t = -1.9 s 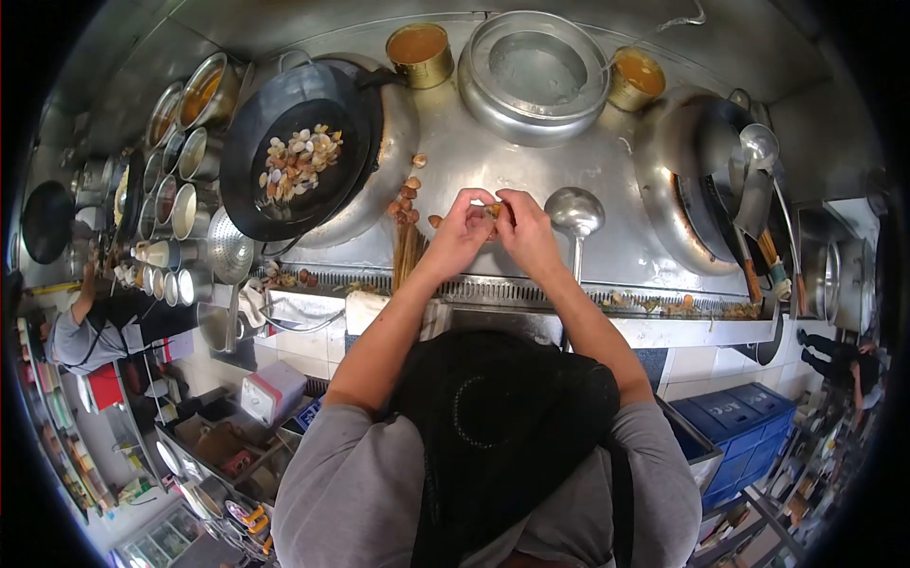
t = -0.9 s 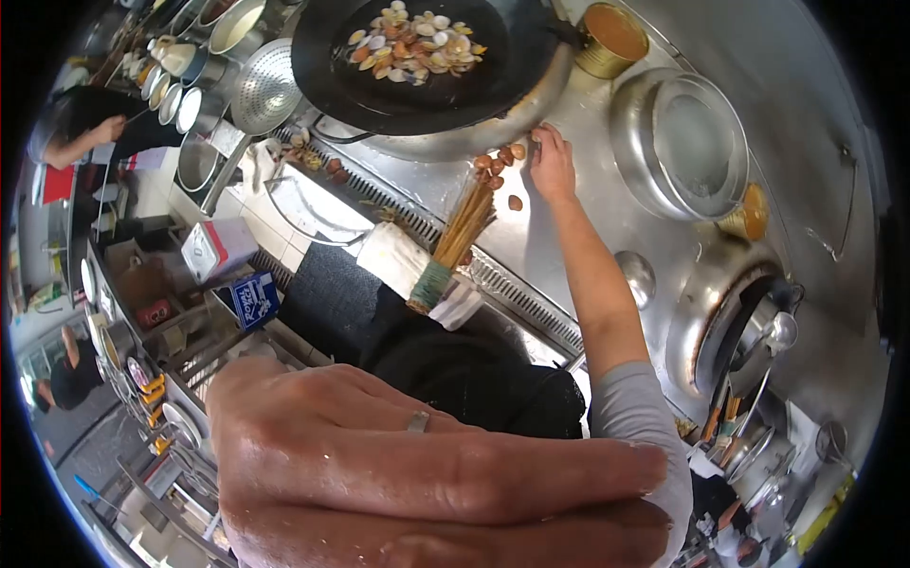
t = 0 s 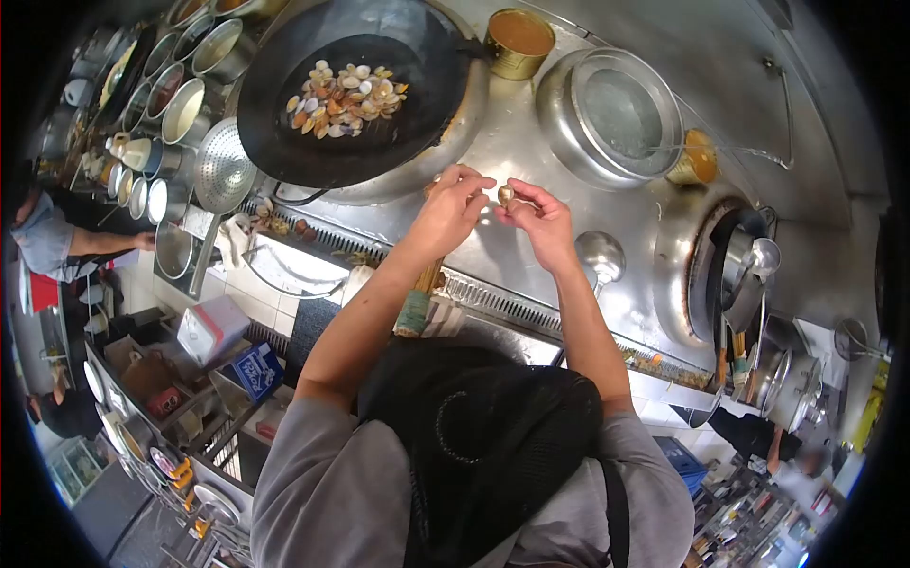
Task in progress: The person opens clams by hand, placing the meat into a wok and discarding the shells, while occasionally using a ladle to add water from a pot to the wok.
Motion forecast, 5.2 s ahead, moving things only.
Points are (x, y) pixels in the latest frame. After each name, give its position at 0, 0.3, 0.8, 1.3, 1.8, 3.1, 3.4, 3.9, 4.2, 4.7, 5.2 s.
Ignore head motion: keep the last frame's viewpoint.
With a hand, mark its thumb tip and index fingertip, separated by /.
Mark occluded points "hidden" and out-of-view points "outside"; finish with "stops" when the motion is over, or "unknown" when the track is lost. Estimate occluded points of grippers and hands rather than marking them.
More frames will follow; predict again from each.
steel ladle with wooden handle: (600, 260) (600, 260) (600, 260) (600, 260) (600, 260) (604, 251) (679, 188) (621, 126) (609, 140) (582, 242) (585, 235)
small brown clam: (506, 195) (524, 199) (522, 216) (514, 227) (519, 230) (830, 414) (814, 341) (526, 182) hidden hidden hidden
small brown clam: (471, 221) (471, 221) (471, 221) (471, 221) (471, 221) (471, 221) (471, 221) (471, 221) (471, 221) (471, 221) (498, 230)
left hand: (485, 194)/(491, 183) (518, 204)/(516, 187) (522, 219)/(517, 201) (519, 228)/(513, 214) (514, 229)/(513, 218) (765, 475)/(792, 451) (802, 391)/(798, 360) (534, 180)/(537, 172) (574, 161)/(578, 150) (377, 85)/(388, 63) (471, 228)/(478, 221)
right hand: (513, 199)/(509, 180) (528, 205)/(526, 183) (531, 225)/(530, 202) (520, 245)/(523, 217) (531, 234)/(529, 205) (589, 306)/(599, 303) (647, 248)/(646, 247) (633, 173)/(627, 180) (628, 209)/(623, 215) (587, 303)/(600, 292) (586, 295)/(599, 281)

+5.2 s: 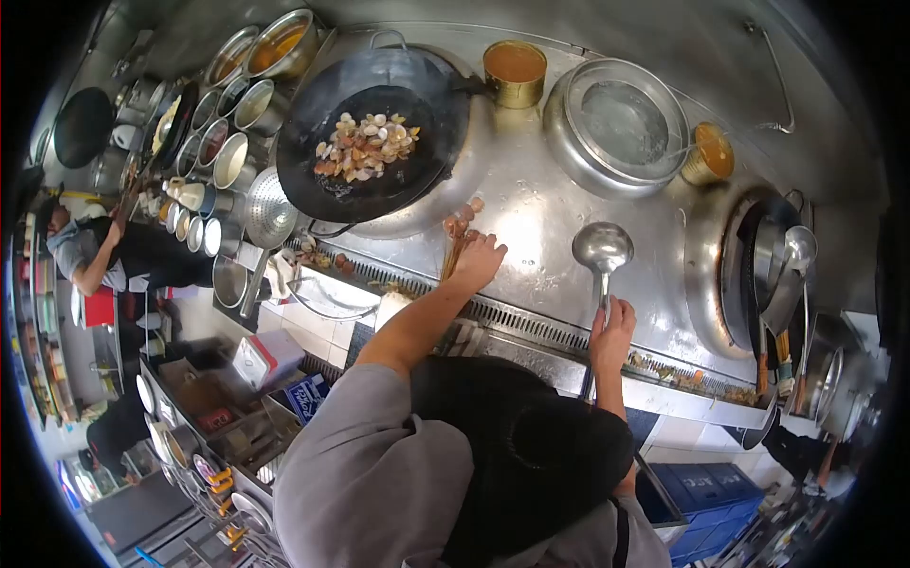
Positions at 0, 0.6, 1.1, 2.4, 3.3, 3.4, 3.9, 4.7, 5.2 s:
small brown clam: (521, 252) (550, 267) (556, 274) (545, 275) (480, 275) (454, 267) (284, 417) hidden hidden
left hand: (491, 253)/(497, 247) (542, 260)/(543, 251) (545, 263)/(544, 252) (547, 278)/(545, 259) (481, 278)/(490, 254) (456, 276)/(472, 246) (234, 386)/(213, 332) (474, 233)/(478, 221) (518, 242)/(518, 223)
right hand: (603, 308)/(614, 292) (555, 261)/(550, 254) (555, 272)/(552, 260) (539, 287)/(549, 269) (524, 250)/(525, 233) (520, 239)/(523, 221) (483, 218)/(475, 202) (518, 218)/(514, 205) (527, 233)/(522, 217)

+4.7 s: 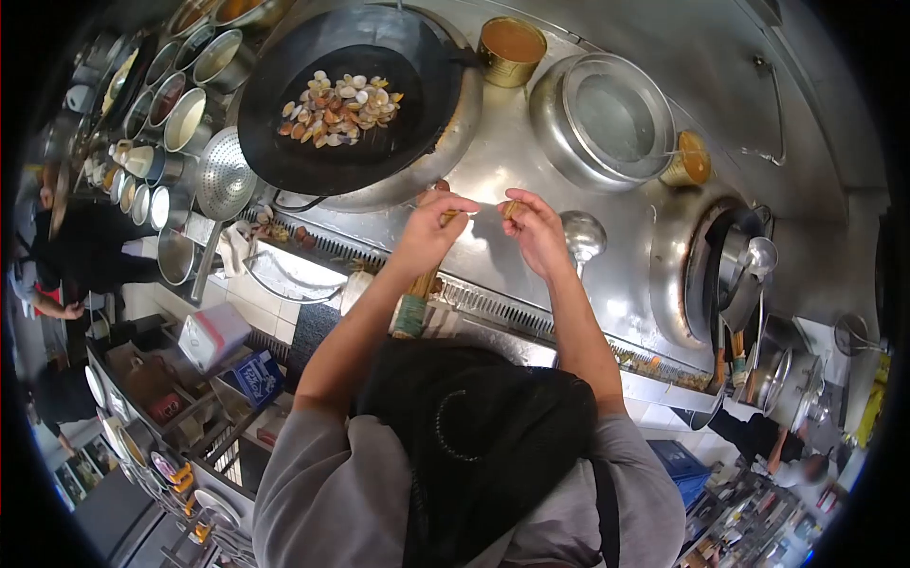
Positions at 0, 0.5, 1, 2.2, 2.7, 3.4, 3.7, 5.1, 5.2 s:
steel ladle with wooden handle: (582, 237) (582, 237) (582, 237) (582, 237) (575, 238) (627, 128) (622, 141) (570, 227) (570, 227)
small brown clam: (509, 210) (524, 221) (521, 230) (502, 239) (512, 227) (528, 208) hidden hidden hidden
small brown clam: hidden hidden hidden hidden (463, 216) (463, 216) (463, 216) (547, 242) (555, 246)
left hand: (468, 217)/(473, 205) (516, 231)/(518, 212) (510, 232)/(513, 215) (496, 245)/(512, 226) (703, 548)/(722, 507) (540, 213)/(548, 191) (540, 201)/(541, 192) (539, 249)/(540, 227) (545, 252)/(547, 229)
right hand: (514, 205)/(508, 190) (524, 222)/(519, 205) (518, 234)/(526, 210) (526, 225)/(524, 211) (562, 310)/(580, 296) (631, 178)/(628, 187) (636, 211)/(622, 212) (554, 256)/(553, 241) (555, 246)/(548, 236)

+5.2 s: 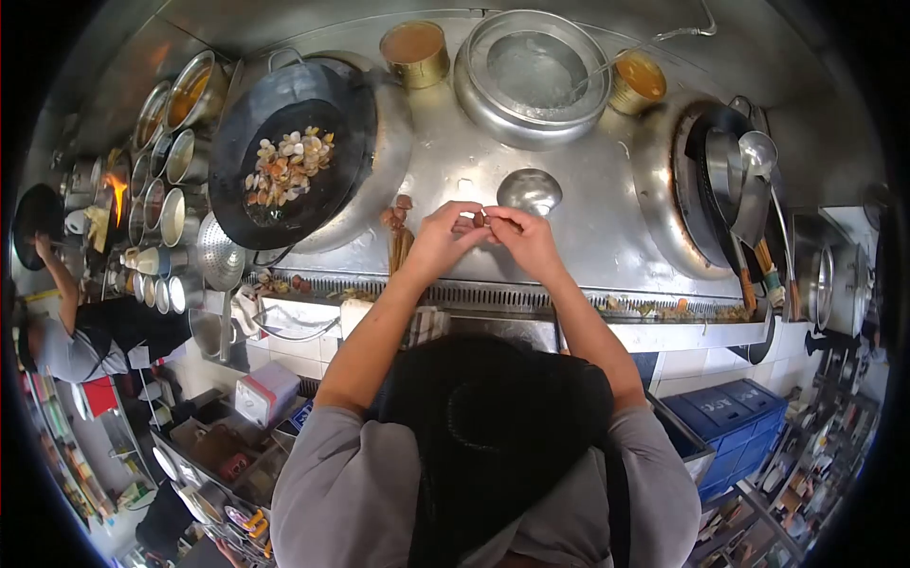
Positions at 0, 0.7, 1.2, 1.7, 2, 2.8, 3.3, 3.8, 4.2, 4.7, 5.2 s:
small brown clam: (479, 220) (482, 241) (478, 243) (483, 247) (485, 248) (312, 302) hidden hidden hidden hidden hidden
small brown clam: hidden hidden hidden hidden hidden (400, 205) (435, 206) (467, 206) (430, 213) (414, 230) (418, 242)
left hand: (486, 229)/(480, 205) (484, 246)/(484, 219) (478, 248)/(479, 224) (478, 250)/(481, 228) (476, 246)/(482, 223) (327, 300)/(321, 306) (212, 531)/(176, 505) (265, 525)/(221, 504) (402, 240)/(395, 218) (420, 242)/(408, 217) (423, 257)/(414, 231)
right hand: (493, 219)/(486, 212) (492, 233)/(490, 226) (487, 237)/(486, 227) (488, 243)/(490, 225) (490, 242)/(490, 226) (418, 221)/(405, 210) (434, 206)/(431, 197) (451, 207)/(454, 191) (442, 201)/(433, 196) (425, 230)/(415, 215) (425, 250)/(422, 232)

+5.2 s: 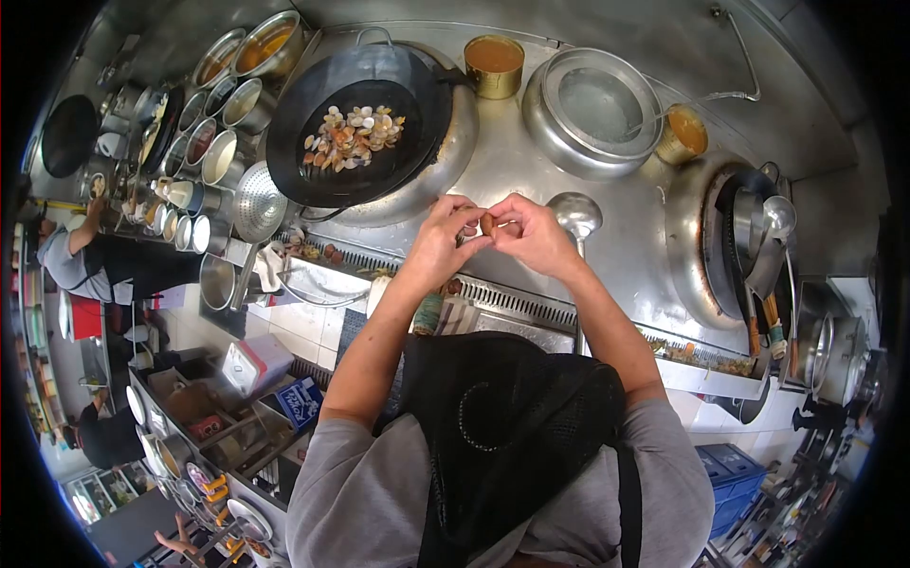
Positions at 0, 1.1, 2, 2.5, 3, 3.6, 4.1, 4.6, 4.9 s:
steel ladle with wooden handle: (574, 217) (574, 217) (574, 217) (587, 200) (626, 105) (618, 119) (580, 213) (561, 220) (560, 217)
small brown clam: (486, 223) (495, 223) (489, 247) (603, 430) (704, 226) (327, 252) hidden hidden hidden
small brown clam: hidden hidden (450, 203) (450, 203) (450, 203) (450, 203) (450, 203) (472, 218) (485, 226)
left hand: (486, 239)/(484, 212) (496, 237)/(498, 205) (474, 248)/(494, 234) (608, 437)/(682, 345) (645, 340)/(698, 245) (318, 252)/(320, 243) (295, 243)/(295, 240) (455, 210)/(451, 202) (470, 203)/(468, 198)
right hand: (491, 232)/(489, 216) (499, 230)/(501, 213) (574, 241)/(586, 220) (593, 276)/(601, 272) (625, 179)/(631, 178) (616, 192)/(629, 183) (587, 286)/(599, 274) (568, 288)/(581, 282) (572, 268)/(583, 255)

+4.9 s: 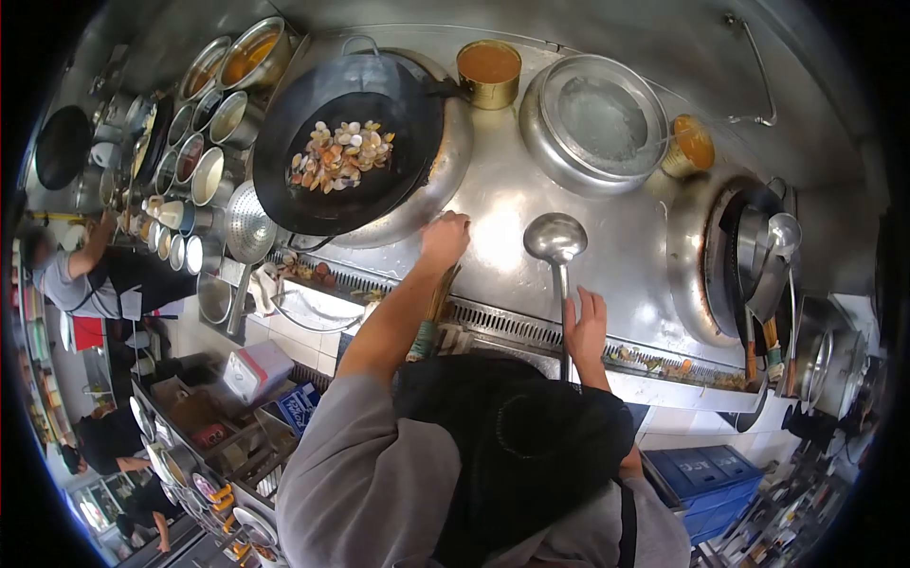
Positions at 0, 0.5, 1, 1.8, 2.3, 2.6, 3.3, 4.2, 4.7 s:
steel ladle with wooden handle: (556, 240) (556, 240) (556, 240) (556, 240) (556, 240) (556, 240) (556, 240) (634, 149) (615, 134)
small brown clam: (478, 255) (500, 270) (496, 271) (487, 277) (488, 277) (489, 277) (521, 298) (536, 282) (520, 201)
left hand: (463, 225)/(461, 220) (494, 268)/(498, 258) (491, 272)/(494, 255) (493, 279)/(496, 264) (497, 283)/(501, 266) (500, 283)/(504, 268) (485, 312)/(536, 290) (483, 301)/(537, 238) (523, 197)/(521, 187)
right hand: (567, 297)/(579, 283) (509, 270)/(507, 265) (505, 273)/(504, 268) (501, 285)/(503, 273) (504, 284)/(508, 276) (505, 286)/(509, 275) (571, 285)/(585, 266) (618, 249)/(623, 244) (635, 192)/(617, 195)

